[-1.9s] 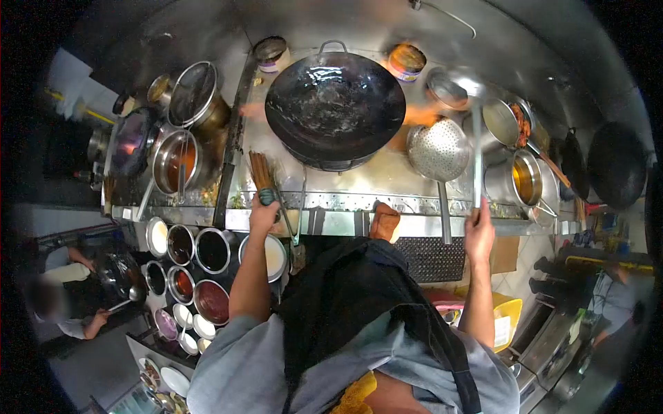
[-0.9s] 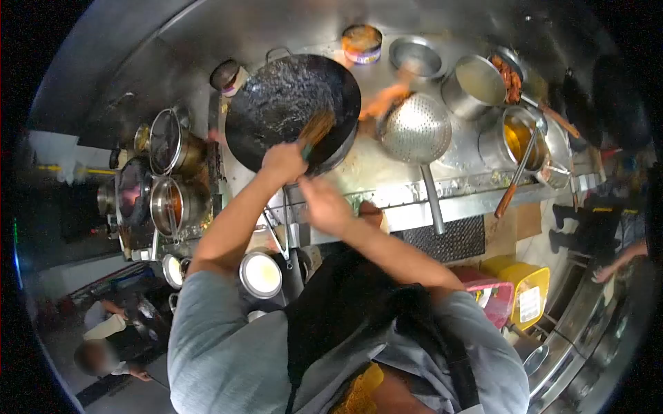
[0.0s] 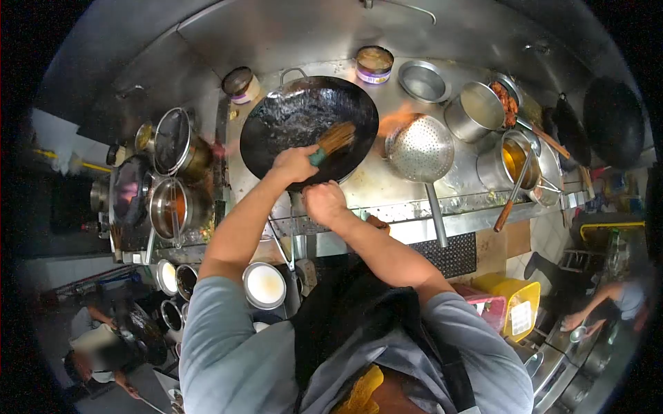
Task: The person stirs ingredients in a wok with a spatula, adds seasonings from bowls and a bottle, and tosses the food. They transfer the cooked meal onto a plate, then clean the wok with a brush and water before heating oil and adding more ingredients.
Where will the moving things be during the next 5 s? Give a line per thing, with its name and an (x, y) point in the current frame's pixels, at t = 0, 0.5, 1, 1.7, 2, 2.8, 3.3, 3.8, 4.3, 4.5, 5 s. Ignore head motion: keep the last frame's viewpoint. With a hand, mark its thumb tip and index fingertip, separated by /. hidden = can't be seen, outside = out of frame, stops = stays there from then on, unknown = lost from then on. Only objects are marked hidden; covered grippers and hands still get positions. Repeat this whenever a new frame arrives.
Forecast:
bamboo wok brush with green handle: (329, 144) (316, 148) (302, 157) (322, 121) (308, 174) (305, 127) (277, 115) (274, 108) (308, 114) (295, 154) (260, 91)
left hand: (318, 166)/(319, 141) (299, 174)/(304, 150) (277, 180)/(289, 154) (309, 152)/(307, 129) (277, 192)/(290, 167) (303, 150)/(294, 144) (274, 138)/(270, 138) (273, 136)/(268, 127) (306, 142)/(300, 124) (281, 176)/(286, 156) (265, 118)/(249, 101)

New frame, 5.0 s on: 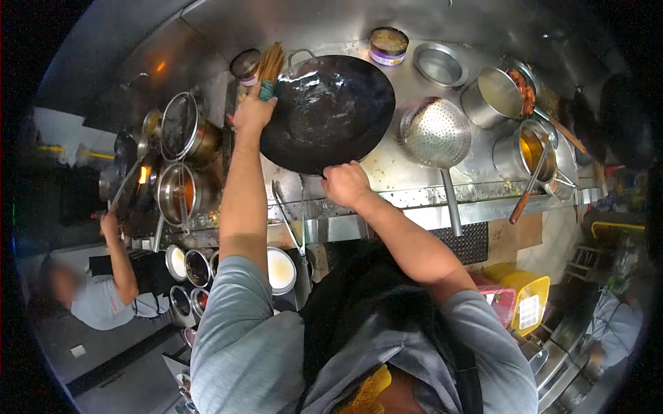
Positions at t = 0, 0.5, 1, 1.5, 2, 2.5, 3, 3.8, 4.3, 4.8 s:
black wok: (325, 114) (324, 114) (322, 114) (338, 143) (360, 131) (326, 132) (324, 114) stops
bamboo wok brush with green handle: (269, 72) (299, 136) (313, 141) (238, 178) (233, 223) (187, 95) (268, 71) (345, 108) (331, 98) (245, 73)
left hand: (274, 99)/(258, 82) (283, 156)/(291, 139) (291, 162)/(296, 136) (248, 239)/(219, 211) (261, 286)/(222, 264) (204, 161)/(166, 136) (275, 92)/(257, 78) (339, 140)/(336, 116) (330, 130)/(323, 107) (250, 109)/(231, 88)
right hand: (326, 182)/(330, 183) (328, 182)/(332, 184) (330, 184)/(334, 186) (347, 219)/(359, 216) (377, 216)/(385, 218) (337, 206)/(342, 205) (317, 184)/(323, 183) (312, 182)/(321, 182) (311, 184)/(321, 186) (379, 184)/(382, 166)

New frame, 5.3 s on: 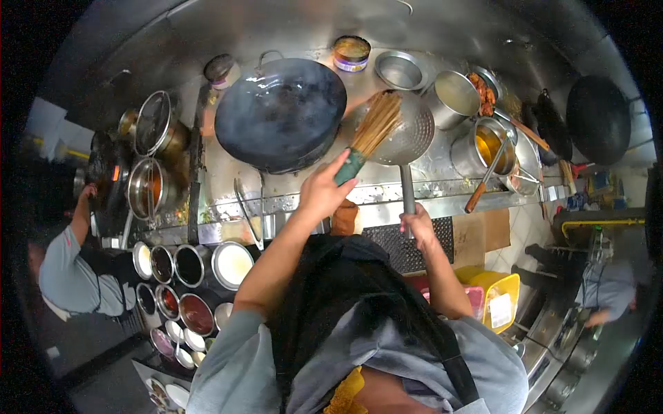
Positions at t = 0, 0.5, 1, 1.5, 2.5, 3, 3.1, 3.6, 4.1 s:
bamboo wok brush with green handle: (369, 136) (337, 190) (187, 100) (320, 118) (243, 91) (240, 78) (299, 105) (184, 89) (230, 189)
left hand: (353, 182)/(345, 149) (339, 241)/(324, 213) (197, 152)/(169, 131) (294, 148)/(297, 122) (243, 115)/(236, 98) (244, 99)/(230, 89) (292, 130)/(287, 115) (193, 109)/(176, 102) (236, 219)/(220, 205)
right hand: (402, 216)/(404, 210) (417, 207)/(417, 204) (350, 180)/(350, 164) (271, 174)/(275, 171) (268, 175)/(274, 174) (268, 175)/(274, 174) (268, 175)/(273, 174) (268, 175)/(274, 174) (267, 182)/(260, 166)

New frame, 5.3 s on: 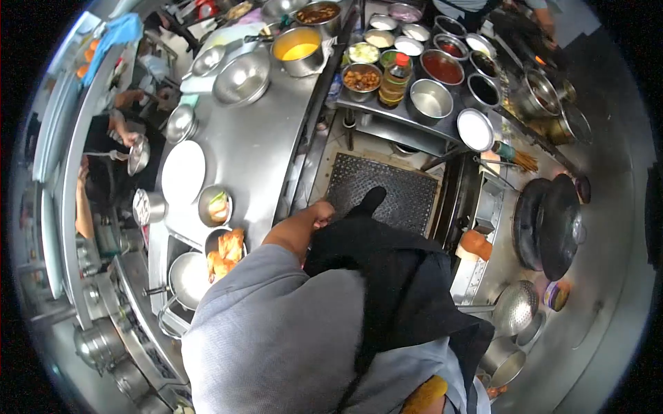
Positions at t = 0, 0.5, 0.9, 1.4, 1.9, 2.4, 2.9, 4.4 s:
long steel ladle with wooden grip: (461, 383) (461, 383) (461, 383) (462, 383) (525, 345) (581, 150) (568, 111) (498, 379)
round fine-mesh strainer: (576, 124) (576, 124) (576, 124) (576, 124) (576, 124) (576, 124) (576, 118) (564, 254)
left hand: (329, 217)/(329, 221) (348, 209)/(345, 211) (365, 208)/(355, 213) (392, 194)/(389, 196) (510, 255)/(523, 255) (532, 128)/(532, 124) (519, 101)/(520, 97) (491, 355)/(492, 355)
right hand: (457, 331)/(453, 328) (465, 327)/(460, 326) (432, 337)/(425, 335) (464, 381)/(465, 368) (523, 306)/(521, 309) (556, 132)/(544, 133) (566, 112)/(565, 108) (507, 283)/(508, 280)

